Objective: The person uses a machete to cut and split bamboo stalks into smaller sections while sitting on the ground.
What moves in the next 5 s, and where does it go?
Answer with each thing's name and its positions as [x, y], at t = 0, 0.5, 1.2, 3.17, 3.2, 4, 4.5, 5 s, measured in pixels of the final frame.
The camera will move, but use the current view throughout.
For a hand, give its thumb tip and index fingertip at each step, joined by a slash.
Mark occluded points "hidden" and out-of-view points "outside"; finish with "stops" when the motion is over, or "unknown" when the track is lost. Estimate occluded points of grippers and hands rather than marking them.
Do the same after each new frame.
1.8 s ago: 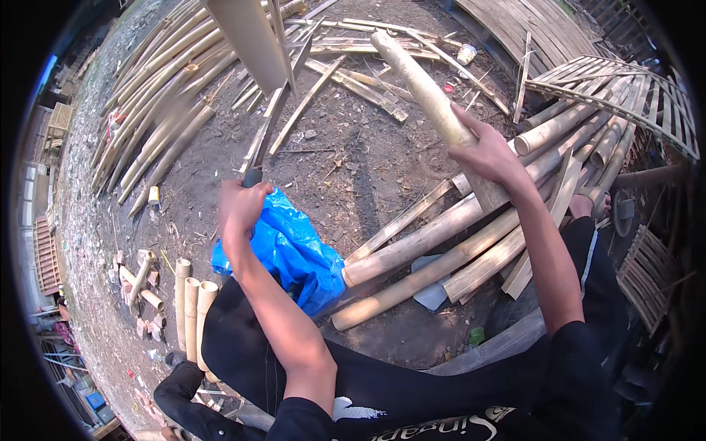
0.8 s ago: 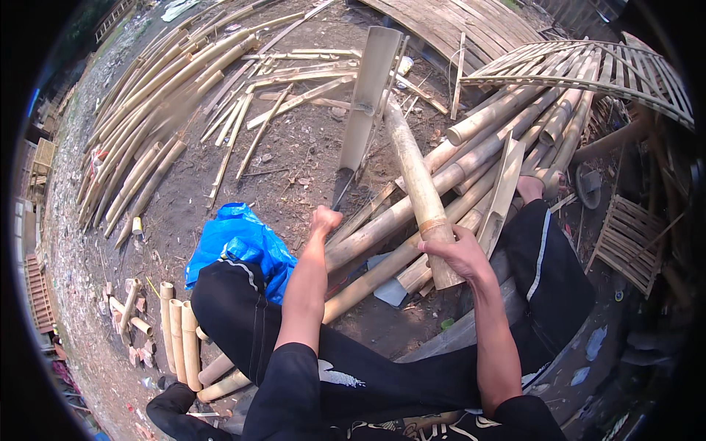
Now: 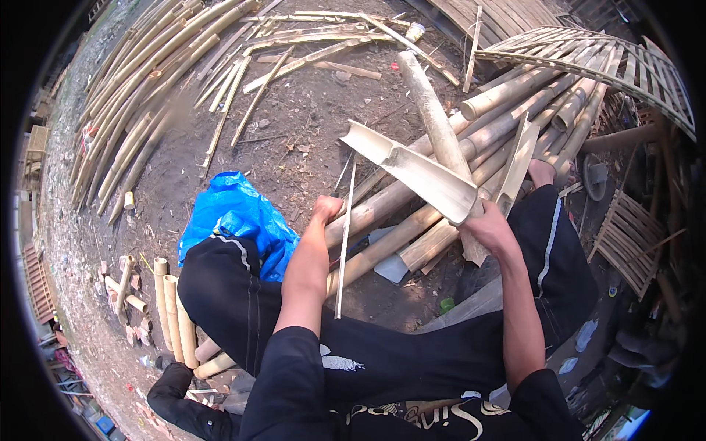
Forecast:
machete with dark handle: [343, 174] [345, 170] [303, 161] [308, 62] [309, 56] [274, 50] [366, 50] [380, 52]
short round bamboo club: [441, 143] [458, 181] [417, 177] stops
split half section of bamboo: [410, 171] [378, 193] [378, 193] [460, 160] [462, 157] [376, 126] [392, 88] [387, 87]
left hand: [340, 203]/[338, 209] [338, 197]/[334, 202] [306, 196]/[306, 198] [258, 135]/[246, 139] [253, 132]/[241, 137] [255, 144]/[240, 162] [328, 146]/[309, 162] [344, 132]/[326, 147]
right hand: [457, 220]/[463, 211] [451, 217]/[444, 224] [336, 275]/[317, 265] [444, 150]/[435, 135] [443, 147]/[430, 133] [420, 82]/[425, 85] [406, 60]/[404, 62] [394, 58]/[400, 66]

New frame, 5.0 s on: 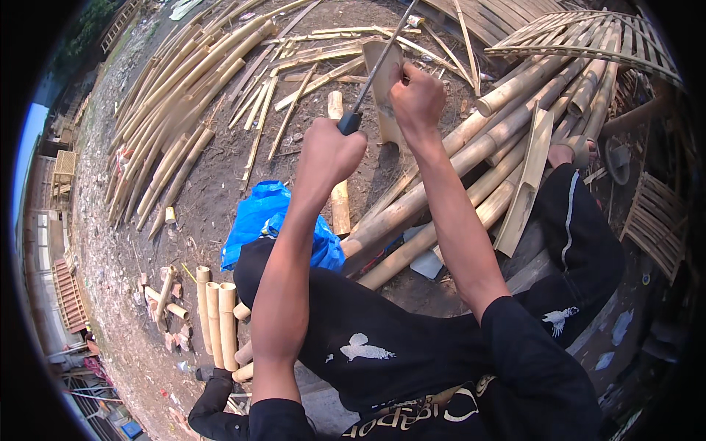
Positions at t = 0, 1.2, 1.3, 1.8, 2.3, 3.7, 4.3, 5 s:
machete with dark handle: [378, 64] [393, 63] [387, 56] [379, 57] [379, 68] [367, 63] [349, 43] [389, 78]
short round bamboo club: [339, 171] [347, 145] [366, 164] [579, 152] [464, 59] [467, 70] [465, 80] [466, 197]
split half section of bamboo: [385, 94] [393, 91] [391, 90] [384, 97] [388, 97] [378, 91] [366, 89] [393, 102]
left hand: [358, 138]/[344, 152] [339, 142]/[329, 153] [334, 140]/[325, 150] [341, 130]/[334, 142] [352, 126]/[344, 136] [337, 136]/[332, 149] [332, 103]/[315, 102] [332, 116]/[327, 115]
right hand: [392, 68]/[400, 74] [343, 198]/[366, 188] [357, 203]/[372, 202] [589, 279]/[596, 253] [516, 160]/[523, 152] [479, 182]/[486, 173] [494, 197]/[502, 184] [456, 259]/[462, 256]

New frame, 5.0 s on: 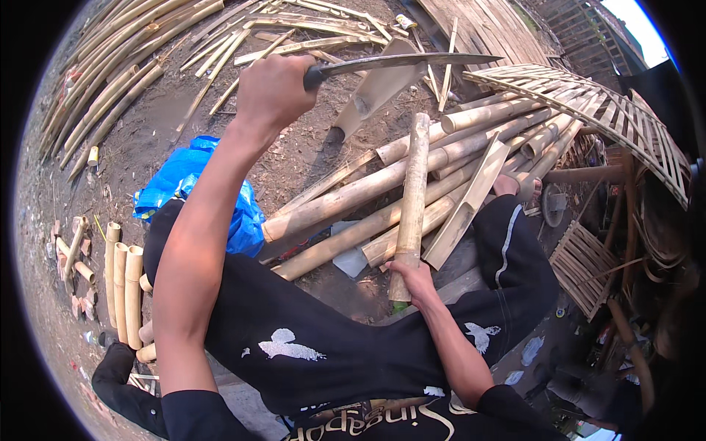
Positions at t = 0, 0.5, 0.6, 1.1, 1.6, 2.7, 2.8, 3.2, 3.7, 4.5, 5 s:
machete with dark handle: [392, 62] [403, 77] [400, 71] [396, 62] [395, 62] [376, 33] [378, 35] [406, 46] [400, 67] [369, 59] [362, 58]
short round bamboo club: [413, 204] [402, 198] [403, 197] [400, 196] [399, 196] [405, 204] [411, 211] hidden [481, 103] [462, 104] [650, 118]
split half section of bamboo: [375, 88] [383, 99] [383, 96] [381, 94] [380, 92] [366, 85] [365, 83] [384, 85] [394, 84] [367, 71] [360, 74]
left hand: [314, 79]/[308, 76] [321, 84]/[321, 79] [324, 80]/[321, 74] [329, 73]/[316, 66] [312, 71]/[308, 70] [287, 80]/[282, 71] [288, 79]/[282, 69] [310, 72]/[305, 69] [329, 83]/[326, 79] [294, 86]/[292, 83] [283, 92]/[281, 89]
right hand: [389, 264]/[393, 261] [382, 257]/[386, 258] [382, 256]/[386, 257] [382, 255]/[386, 255] [381, 254]/[385, 256] [395, 249]/[393, 252] [408, 249]/[403, 251] [658, 242]/[662, 206] [460, 196]/[460, 198] [457, 188]/[456, 186] [595, 92]/[604, 85]

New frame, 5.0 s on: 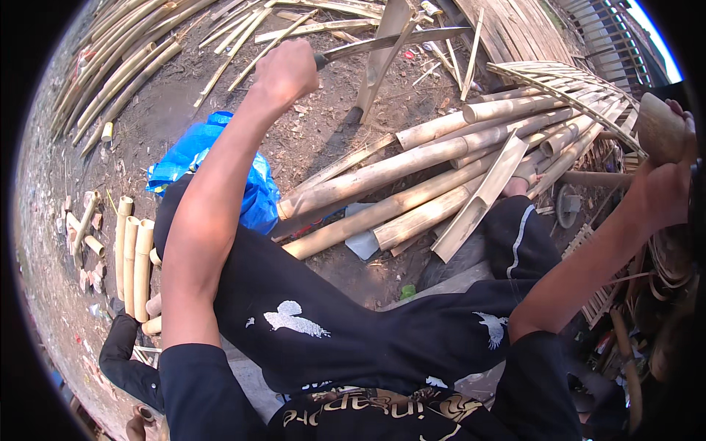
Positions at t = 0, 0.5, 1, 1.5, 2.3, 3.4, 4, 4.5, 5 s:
machete with dark handle: [384, 42] [373, 57] [371, 69] [368, 69] [424, 82] [408, 87] [405, 86] [397, 81] [395, 90]
short round bamboo club: [667, 127] [535, 88] [433, 113] [687, 189] [506, 134] [453, 143] [457, 116] [632, 126] [480, 148]
split half section of bamboo: [382, 57] [372, 63] [378, 65] [368, 65] [425, 69] [437, 79] [433, 73] [406, 63] [417, 66]
left hand: [304, 72]/[302, 69] [299, 88]/[296, 85] [299, 87]/[297, 85] [298, 90]/[296, 88] [343, 78]/[340, 76] [364, 84]/[361, 82] [356, 86]/[354, 81] [337, 80]/[336, 78] [344, 90]/[344, 89]
right hand: [615, 94]/[624, 88] [507, 166]/[508, 161] [427, 180]/[442, 165] [639, 140]/[638, 130] [461, 225]/[462, 217] [412, 211]/[415, 208] [430, 184]/[435, 188] [538, 120]/[539, 122] [438, 202]/[437, 203]

